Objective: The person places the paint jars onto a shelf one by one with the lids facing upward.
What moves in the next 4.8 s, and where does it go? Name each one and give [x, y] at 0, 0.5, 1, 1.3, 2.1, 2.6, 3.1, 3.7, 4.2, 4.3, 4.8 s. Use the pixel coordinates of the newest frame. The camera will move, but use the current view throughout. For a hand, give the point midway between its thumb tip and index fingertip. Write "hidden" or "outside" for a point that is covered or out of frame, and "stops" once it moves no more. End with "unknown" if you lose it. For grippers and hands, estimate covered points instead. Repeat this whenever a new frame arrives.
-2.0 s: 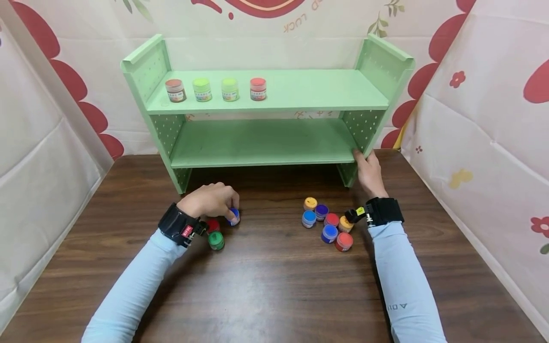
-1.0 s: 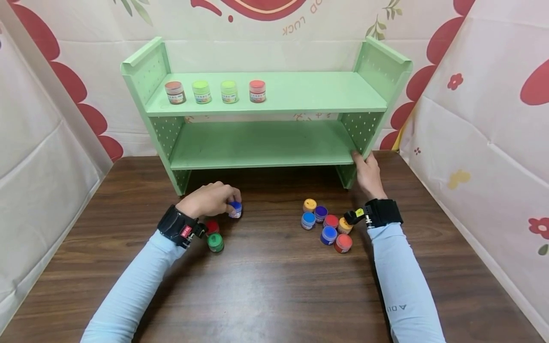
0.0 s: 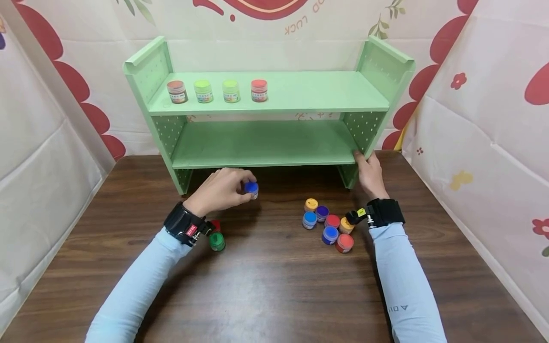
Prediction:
blue paint jar: [251, 190] [278, 144] [286, 106] [281, 95] [285, 92] stops
left hand: [264, 189] [288, 145] [296, 104] [294, 94] [297, 93] [298, 92] [294, 91] [267, 154] [243, 214] [240, 220] [232, 229]

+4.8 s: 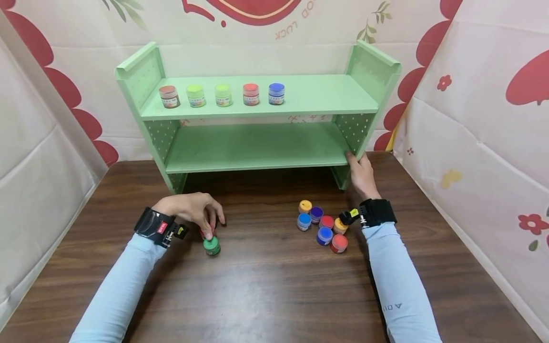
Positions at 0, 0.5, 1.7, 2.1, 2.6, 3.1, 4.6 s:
red paint jar: [213, 227] [217, 223] [225, 212] [226, 211] [228, 207] [246, 193] [301, 98]
dark green paint jar: [212, 246] [219, 238] stops
left hand: [226, 232] [227, 228] [236, 207] [237, 212] [240, 207] [259, 195] [315, 97]

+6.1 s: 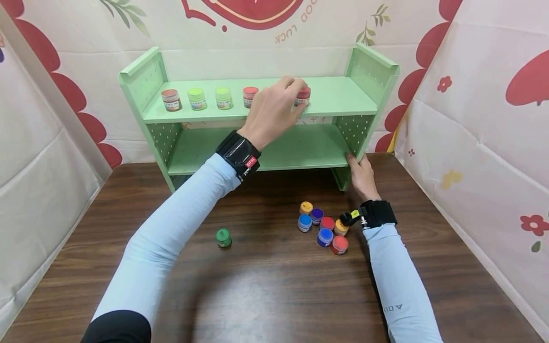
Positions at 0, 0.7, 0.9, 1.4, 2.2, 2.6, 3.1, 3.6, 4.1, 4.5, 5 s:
dark green paint jar: [224, 238] [224, 238] [224, 238] [223, 238] [237, 220] [238, 218] [243, 214] [246, 210] [247, 211] [251, 205] [280, 175]
left hand: [313, 96] [279, 178] [264, 198] [242, 219] [246, 217] [250, 212] [255, 216] [258, 211] [259, 210] [264, 206] [292, 175]

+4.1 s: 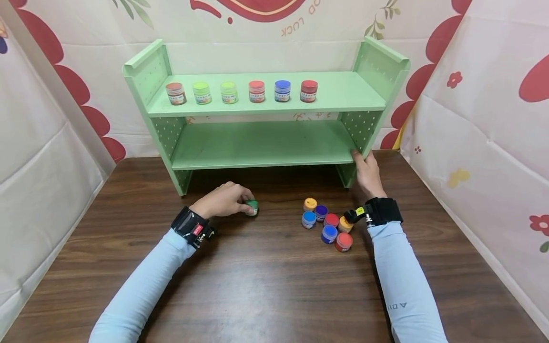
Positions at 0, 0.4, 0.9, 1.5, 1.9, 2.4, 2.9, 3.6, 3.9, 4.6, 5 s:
dark green paint jar: [251, 208] [255, 202] [285, 171] [324, 119] [334, 100] [336, 95] [337, 92] stops
left hand: [263, 207] [268, 203] [297, 172] [336, 119] [346, 98] [348, 95] [349, 94] [347, 90] [348, 92] [283, 141] [239, 146]

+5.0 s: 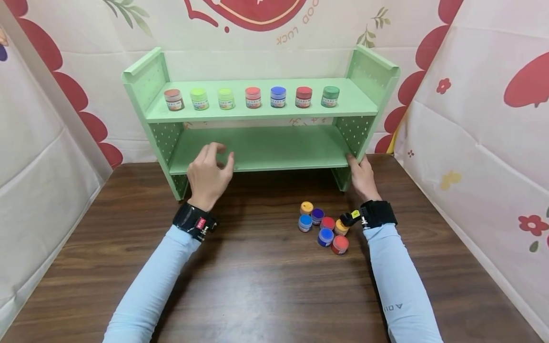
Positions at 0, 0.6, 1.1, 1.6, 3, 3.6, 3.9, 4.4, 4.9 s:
yellow paint jar: [306, 208] [306, 208] [306, 208] [305, 208] [310, 194] [332, 166] [340, 157] [338, 154] [335, 152]
left hand: [236, 150] [168, 133] [172, 136] [172, 143] stops
right hand: [360, 150] [359, 149] [345, 181] [313, 204] [318, 190] [341, 163] [347, 153] stops

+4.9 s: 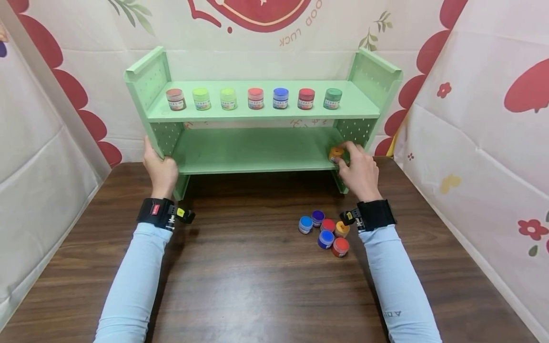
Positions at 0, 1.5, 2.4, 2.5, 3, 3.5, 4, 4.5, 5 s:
dark purple paint jar: [317, 218] [317, 218] [317, 216] [318, 213] [317, 210] [318, 205] [321, 197] [322, 191] [323, 182]
right hand: [346, 153] [343, 160] [326, 213] [325, 210] [324, 210] [325, 203] [329, 194] [329, 190] [331, 182]

